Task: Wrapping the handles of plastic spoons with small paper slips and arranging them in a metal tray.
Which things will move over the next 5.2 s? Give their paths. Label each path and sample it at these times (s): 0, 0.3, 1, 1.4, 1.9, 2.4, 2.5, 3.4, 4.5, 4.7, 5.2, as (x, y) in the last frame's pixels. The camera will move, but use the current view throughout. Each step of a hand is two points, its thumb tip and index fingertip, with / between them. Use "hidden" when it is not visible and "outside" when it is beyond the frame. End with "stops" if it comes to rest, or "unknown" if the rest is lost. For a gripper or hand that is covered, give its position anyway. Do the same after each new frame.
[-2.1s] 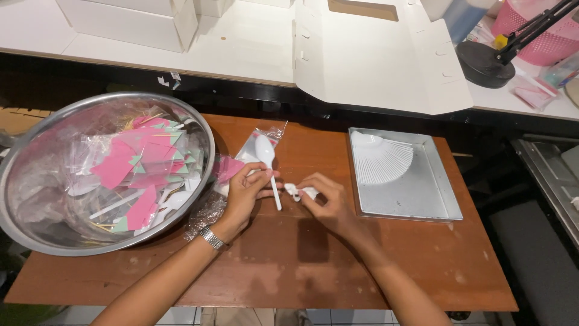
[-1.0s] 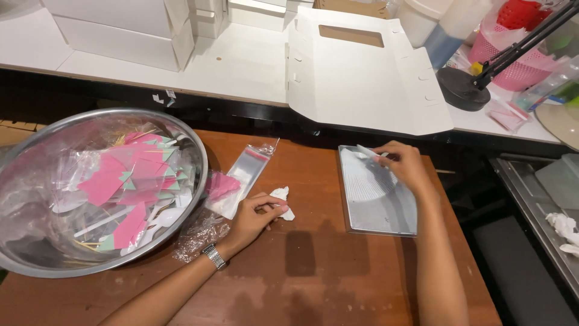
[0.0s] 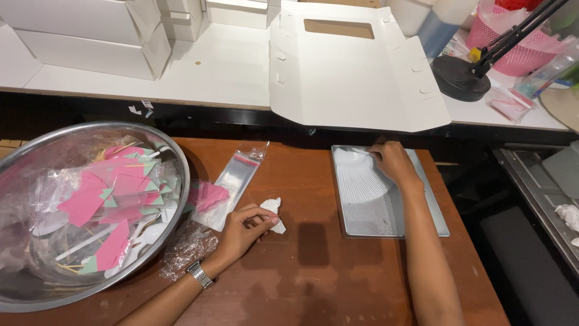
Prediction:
crumpled white tissue paper: (273, 215) (273, 215) (273, 214) (274, 215) (273, 215) (285, 229) (298, 244) stops
left hand: (275, 222)/(275, 219) (275, 222)/(275, 219) (275, 222)/(275, 220) (275, 223)/(275, 220) (274, 221)/(275, 219) (282, 234)/(283, 215) (295, 229)/(289, 195) (349, 162)/(334, 147) (351, 164)/(341, 146) stops
right hand: (371, 154)/(367, 153) (371, 161)/(364, 154) (366, 161)/(363, 155) (365, 156)/(364, 153) (351, 164)/(360, 158) (353, 163)/(360, 158) (354, 165)/(362, 159) (356, 165)/(362, 158) (363, 157)/(362, 157) stops

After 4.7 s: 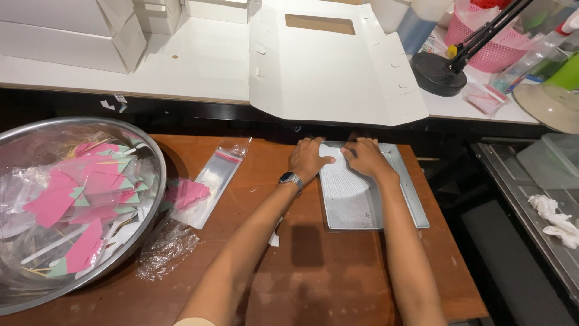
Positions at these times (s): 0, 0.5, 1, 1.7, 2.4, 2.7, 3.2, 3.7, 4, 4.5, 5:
crumpled white tissue paper: (275, 238) (275, 238) (275, 238) (275, 238) (275, 238) (275, 238) (275, 238) (275, 238) (273, 231) (243, 222) (256, 222)
left hand: (332, 160)/(322, 141) (331, 159)/(321, 141) (335, 163)/(322, 141) (333, 160)/(319, 140) (328, 158)/(321, 148) (329, 159)/(321, 146) (334, 151)/(323, 143) (329, 161)/(322, 153) (288, 250)/(275, 226) (253, 210)/(247, 203) (217, 244)/(218, 240)
right hand: (342, 150)/(343, 152) (341, 148)/(340, 147) (337, 149)/(335, 149) (338, 148)/(337, 146) (339, 147)/(337, 146) (338, 148)/(337, 146) (342, 144)/(339, 147) (347, 139)/(344, 145) (344, 141)/(345, 153) (250, 224)/(248, 209) (267, 218)/(269, 211)

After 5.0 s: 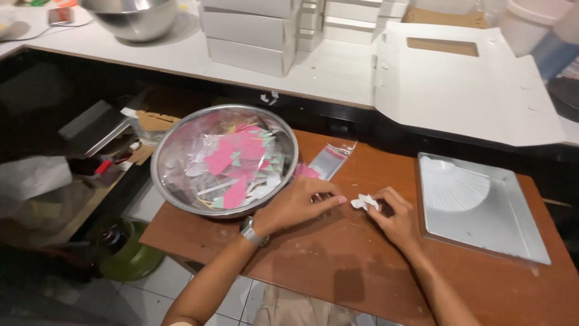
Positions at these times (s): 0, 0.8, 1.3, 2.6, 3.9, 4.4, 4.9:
crumpled white tissue paper: (365, 202) (351, 209) (358, 206) (393, 184) (377, 191) (379, 189) (368, 195)
left hand: (346, 201)/(344, 200) (223, 198)/(222, 188) (248, 202)/(245, 194) (358, 205)/(370, 198) (360, 204)/(360, 204) stops
right hand: (368, 206)/(371, 200) (356, 212)/(359, 206) (356, 210)/(358, 204) (394, 186)/(394, 175) (371, 197)/(369, 193) (386, 191)/(391, 192) (364, 199)/(371, 200)

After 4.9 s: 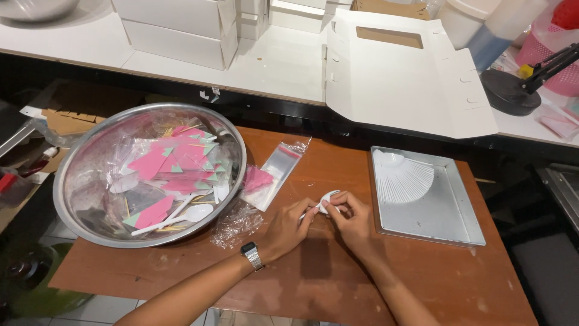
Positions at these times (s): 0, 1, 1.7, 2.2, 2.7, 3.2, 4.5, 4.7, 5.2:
white plastic spoon: (318, 206) (313, 205) (315, 194) (312, 189) (316, 199) (317, 197) (363, 175) (368, 178) (398, 150)
crumpled white tissue paper: (327, 205) (326, 196) (355, 177) (342, 192) (327, 206) (306, 241) (334, 215) (331, 216) (329, 212)
left hand: (316, 209)/(319, 211) (314, 208)/(315, 203) (311, 198)/(315, 195) (313, 197)/(314, 191) (317, 207)/(317, 196) (316, 202)/(316, 194) (324, 226)/(330, 211) (320, 225)/(323, 217) (320, 217)/(319, 214)
right hand: (323, 203)/(331, 203) (331, 197)/(327, 190) (352, 185)/(350, 174) (338, 193)/(340, 184) (318, 206)/(322, 203) (300, 245)/(302, 239) (367, 185)/(362, 175) (372, 183)/(368, 177) (401, 155)/(396, 150)

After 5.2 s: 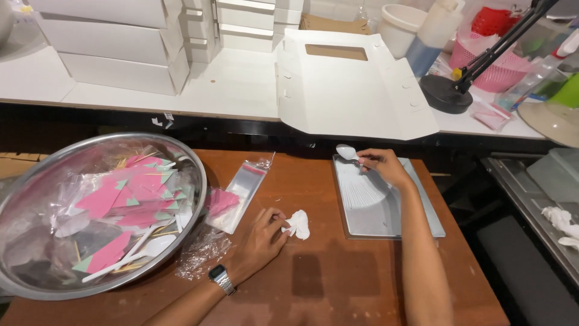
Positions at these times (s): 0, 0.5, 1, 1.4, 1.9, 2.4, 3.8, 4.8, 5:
white plastic spoon: (356, 157) (374, 156) (374, 158) hidden hidden hidden hidden hidden hidden
white plastic spoon: (147, 251) (147, 251) (147, 251) (147, 251) (147, 251) (147, 251) hidden (290, 197) (281, 202)
crumpled white tissue paper: (297, 225) (296, 222) (299, 220) (299, 221) (300, 220) (297, 222) (297, 227) (319, 196) (317, 191)
left hand: (288, 231)/(287, 228) (287, 229)/(287, 228) (290, 228)/(289, 226) (290, 229)/(290, 226) (291, 228)/(291, 225) (286, 222)/(288, 219) (145, 253)/(159, 238) (287, 206)/(288, 205) (280, 204)/(287, 207)
right hand: (360, 160)/(355, 156) (374, 157)/(374, 156) (373, 157)/(372, 156) (376, 156)/(373, 154) (368, 160)/(361, 158) (360, 155)/(362, 154) (302, 223)/(294, 222) (323, 192)/(323, 186) (316, 195)/(318, 187)

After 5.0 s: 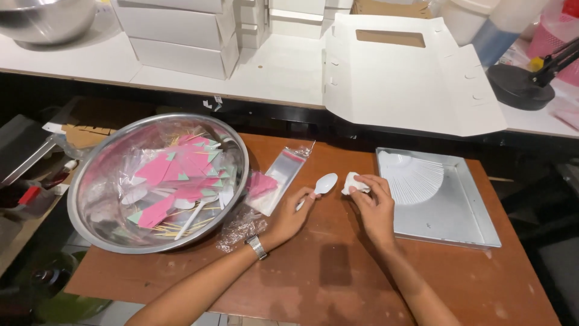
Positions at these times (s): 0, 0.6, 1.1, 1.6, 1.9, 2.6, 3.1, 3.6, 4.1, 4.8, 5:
white plastic spoon: (316, 192) (320, 205) (321, 208) (321, 209) (323, 202) (320, 209) (322, 200) (321, 195) (323, 200) (318, 202) (313, 197)
crumpled white tissue paper: (354, 184) (325, 205) (327, 210) (337, 199) (361, 184) (335, 198) (364, 182) (370, 178) (327, 202) stops
left hand: (315, 194)/(321, 198) (318, 214)/(318, 216) (319, 216)/(318, 221) (320, 213)/(316, 220) (320, 209)/(319, 212) (319, 211)/(325, 210) (320, 204)/(323, 201) (317, 200)/(325, 198) (322, 204)/(324, 196) (322, 206)/(320, 192) (315, 197)/(312, 185)
right hand: (353, 188)/(356, 180) (327, 205)/(322, 206) (330, 210)/(328, 213) (341, 200)/(339, 204) (364, 187)/(364, 188) (343, 196)/(335, 189) (369, 185)/(360, 179) (374, 182)/(368, 176) (329, 204)/(323, 199) (323, 209)/(322, 199) (321, 211)/(321, 201)

